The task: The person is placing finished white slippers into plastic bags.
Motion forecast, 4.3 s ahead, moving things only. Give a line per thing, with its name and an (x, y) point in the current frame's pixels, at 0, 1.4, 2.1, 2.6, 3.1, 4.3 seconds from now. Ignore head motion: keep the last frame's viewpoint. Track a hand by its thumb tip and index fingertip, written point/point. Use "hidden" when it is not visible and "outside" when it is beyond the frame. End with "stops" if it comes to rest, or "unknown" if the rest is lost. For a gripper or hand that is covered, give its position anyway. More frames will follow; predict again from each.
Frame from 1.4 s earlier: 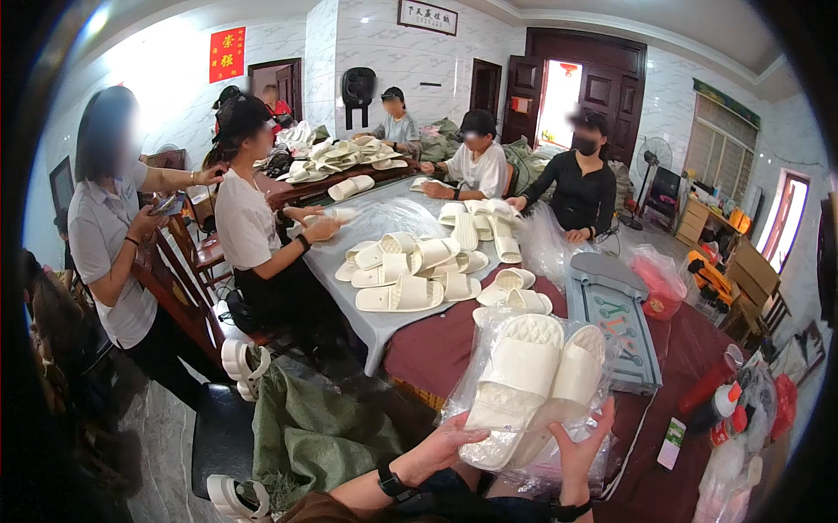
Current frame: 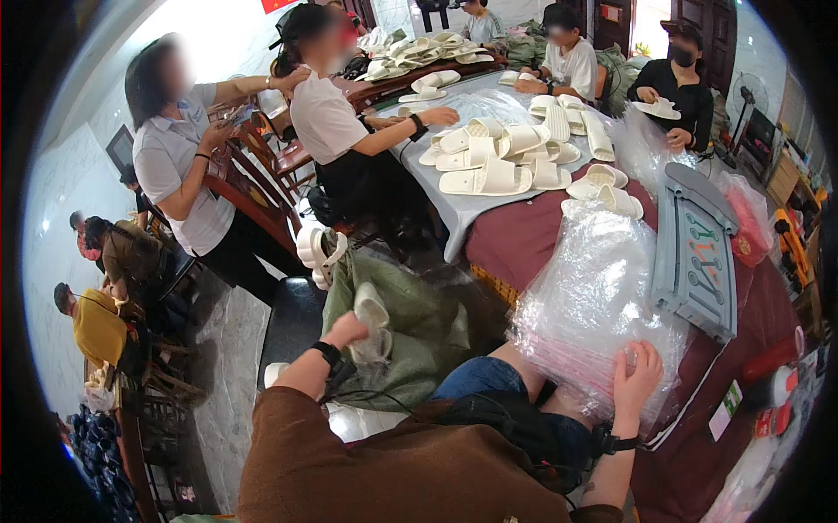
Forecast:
left hand: (365, 335)/(357, 323) (377, 331)/(364, 319) (418, 342)/(419, 338) (427, 298)/(433, 282) (399, 298)/(392, 298) (603, 203)/(604, 193)

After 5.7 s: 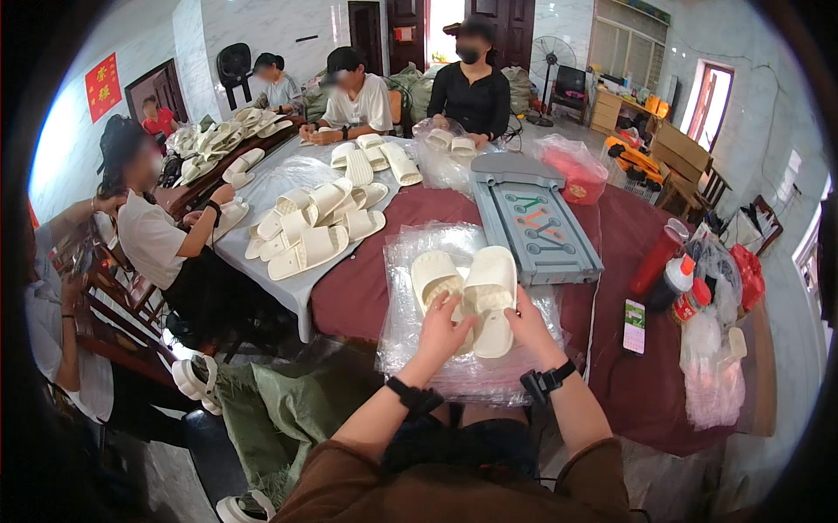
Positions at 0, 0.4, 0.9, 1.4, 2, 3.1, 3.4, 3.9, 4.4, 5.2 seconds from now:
white slipper: (440, 295) (432, 307) (432, 306) (501, 304) (575, 365) (512, 410) (520, 413) (479, 410) (488, 401) (427, 305)
white slipper: (491, 298) (483, 291) (475, 286) (523, 273) (592, 342) (543, 369) (550, 368) (497, 360) (517, 348) (472, 287)
left hand: (469, 320)/(455, 294) (453, 368)/(451, 337) (452, 369)/(452, 336) (454, 374)/(454, 327) (448, 387)/(450, 349) (454, 377)/(462, 338) (449, 357)/(457, 336) (444, 329)/(456, 323) (471, 359)/(491, 337) (467, 390)/(504, 377)
right hand: (504, 311)/(512, 283) (501, 300)/(506, 281) (443, 299)/(460, 296) (522, 292)/(520, 290) (591, 356)/(586, 345) (529, 396)/(539, 395) (543, 400)/(548, 395) (495, 392)/(499, 384) (495, 376)/(504, 372) (446, 298)/(457, 298)

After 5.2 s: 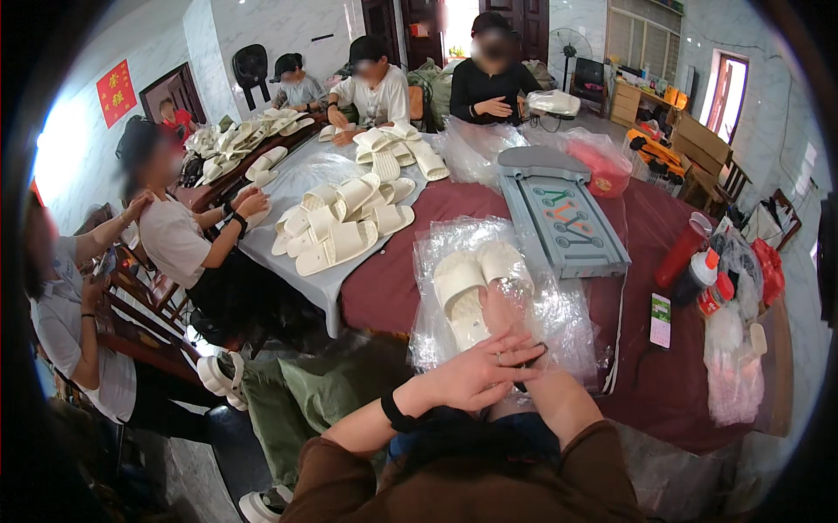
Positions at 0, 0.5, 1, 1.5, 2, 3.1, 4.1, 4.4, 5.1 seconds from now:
white slipper: (462, 298) (454, 300) (454, 303) (450, 303) (448, 308) (469, 312) (433, 302) (395, 302) (238, 373)
white slipper: (508, 281) (501, 293) (499, 297) (495, 299) (494, 305) (515, 304) (483, 291) (446, 306) (249, 384)
clear plastic bag: (478, 301) (476, 313) (487, 317) (480, 316) (479, 319) (486, 310) (459, 302) (419, 303) (242, 377)
left hand: (504, 383)/(540, 371) (434, 348)/(422, 326) (435, 363)/(431, 352) (438, 367)/(438, 358) (431, 375)/(434, 373) (464, 337)/(467, 333) (458, 336)/(460, 320) (422, 345)/(420, 321) (242, 417)/(231, 397)
right hand: (480, 292)/(491, 292) (487, 419)/(475, 389) (548, 327)/(565, 307) (541, 356)/(551, 330) (546, 359)/(545, 337) (545, 324)/(539, 306) (540, 306)/(549, 279) (520, 334)/(527, 322) (516, 335)/(524, 312)

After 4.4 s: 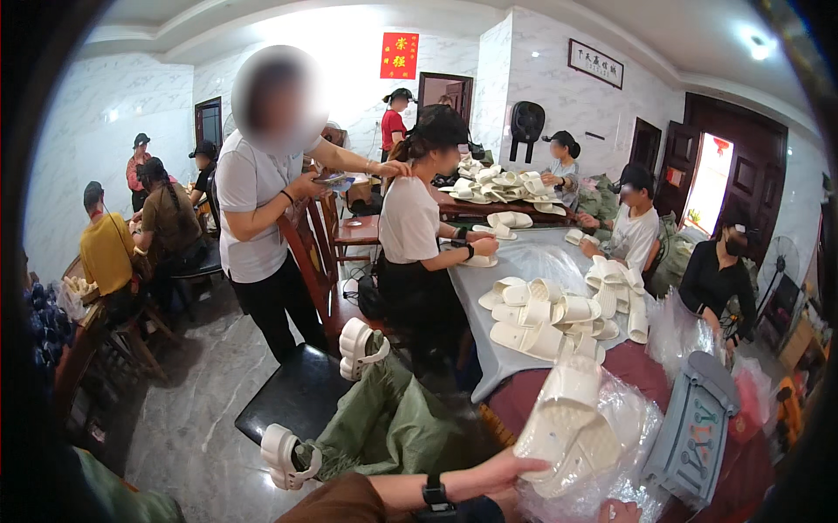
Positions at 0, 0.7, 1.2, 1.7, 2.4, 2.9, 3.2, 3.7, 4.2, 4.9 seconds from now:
white slipper: (557, 418) (387, 362) (378, 423) hidden hidden hidden hidden hidden hidden hidden
white slipper: (589, 448) (396, 381) (367, 446) hidden hidden hidden hidden hidden hidden hidden
white slipper: (528, 340) (528, 340) (528, 340) (528, 340) (528, 340) (528, 340) (519, 340) (630, 335) (645, 451) (607, 499)
white slipper: (583, 348) (583, 348) (583, 348) (583, 348) (583, 348) (583, 348) (573, 346) (620, 324) (586, 441) (599, 439)
clear plastic bag: (572, 431) (390, 369) (371, 433) hidden hidden hidden hidden hidden hidden hidden
left hand: (547, 463)/(556, 444) (358, 392)/(363, 371) (369, 427)/(360, 419) (369, 441)/(367, 434) (381, 447)/(378, 443) (526, 359)/(516, 338) (536, 346)/(525, 332) (616, 338)/(620, 329) (659, 446)/(671, 438) (590, 456)/(598, 419)
right hand: (604, 503)/(615, 498) (595, 502)/(616, 490) (595, 503)/(617, 490) (589, 502)/(612, 491) (589, 505)/(611, 493) (586, 507)/(610, 496) (585, 506)/(609, 492) (590, 508)/(614, 493) (604, 507)/(626, 491) (609, 513)/(625, 497)

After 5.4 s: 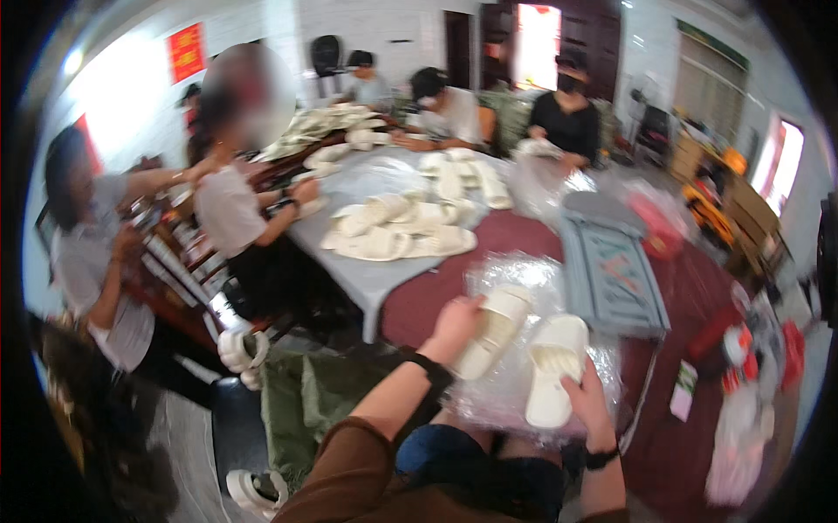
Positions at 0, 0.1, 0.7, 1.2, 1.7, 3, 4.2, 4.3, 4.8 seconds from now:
white slipper: (555, 370) (554, 363) (559, 356) (552, 333) (603, 345) (629, 394) (609, 403) (635, 405) (570, 408)
white slipper: (492, 332) (488, 327) (517, 347) (514, 343) (592, 354) (586, 420) (565, 437) (585, 433) (535, 447)
clear plastic bag: hidden hidden hidden hidden (523, 345) (507, 337) (521, 339) (514, 338) (510, 339)
left hand: (479, 312)/(483, 298) (474, 305)/(477, 288) (500, 345)/(497, 315) (501, 338)/(494, 311) (521, 376)/(519, 333) (512, 403)/(520, 362) (518, 374)/(526, 362) (517, 386)/(526, 365) (516, 369)/(524, 359)
right hand: (563, 381)/(576, 352) (564, 374)/(575, 346) (566, 368)/(583, 349) (530, 342)/(548, 332) (598, 350)/(596, 351) (613, 421)/(614, 409) (589, 435)/(594, 437) (609, 433)/(613, 432) (558, 440)/(564, 438)

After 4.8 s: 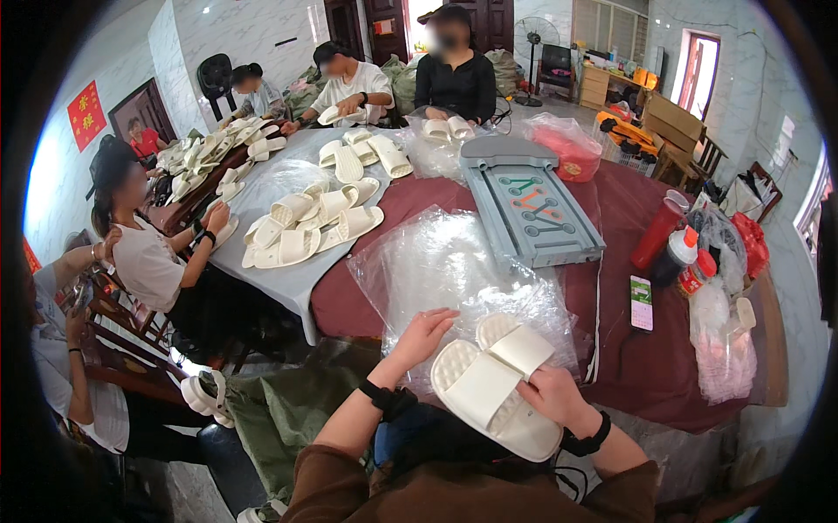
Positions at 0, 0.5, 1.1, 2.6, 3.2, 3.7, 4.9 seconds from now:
white slipper: (519, 350) (501, 318) (483, 295) (474, 305) (471, 313) (463, 328) (466, 307)
white slipper: (494, 399) (467, 370) (440, 330) (425, 304) (423, 317) (413, 337) (405, 337)
clear plastic bag: (439, 298) (451, 297) (441, 298) (457, 310) (450, 318) (437, 332) (434, 325)
left hand: (454, 326)/(460, 314) (482, 357)/(500, 334) (468, 350)/(484, 325) (409, 359)/(402, 354) (407, 349)/(393, 345) (415, 369)/(417, 367) (424, 383)/(425, 358)
right hand: (518, 385)/(525, 381) (489, 350)/(498, 352) (467, 318)/(471, 316) (517, 354)/(521, 346) (481, 349)/(488, 330) (471, 363)/(485, 342) (468, 354)/(493, 358)

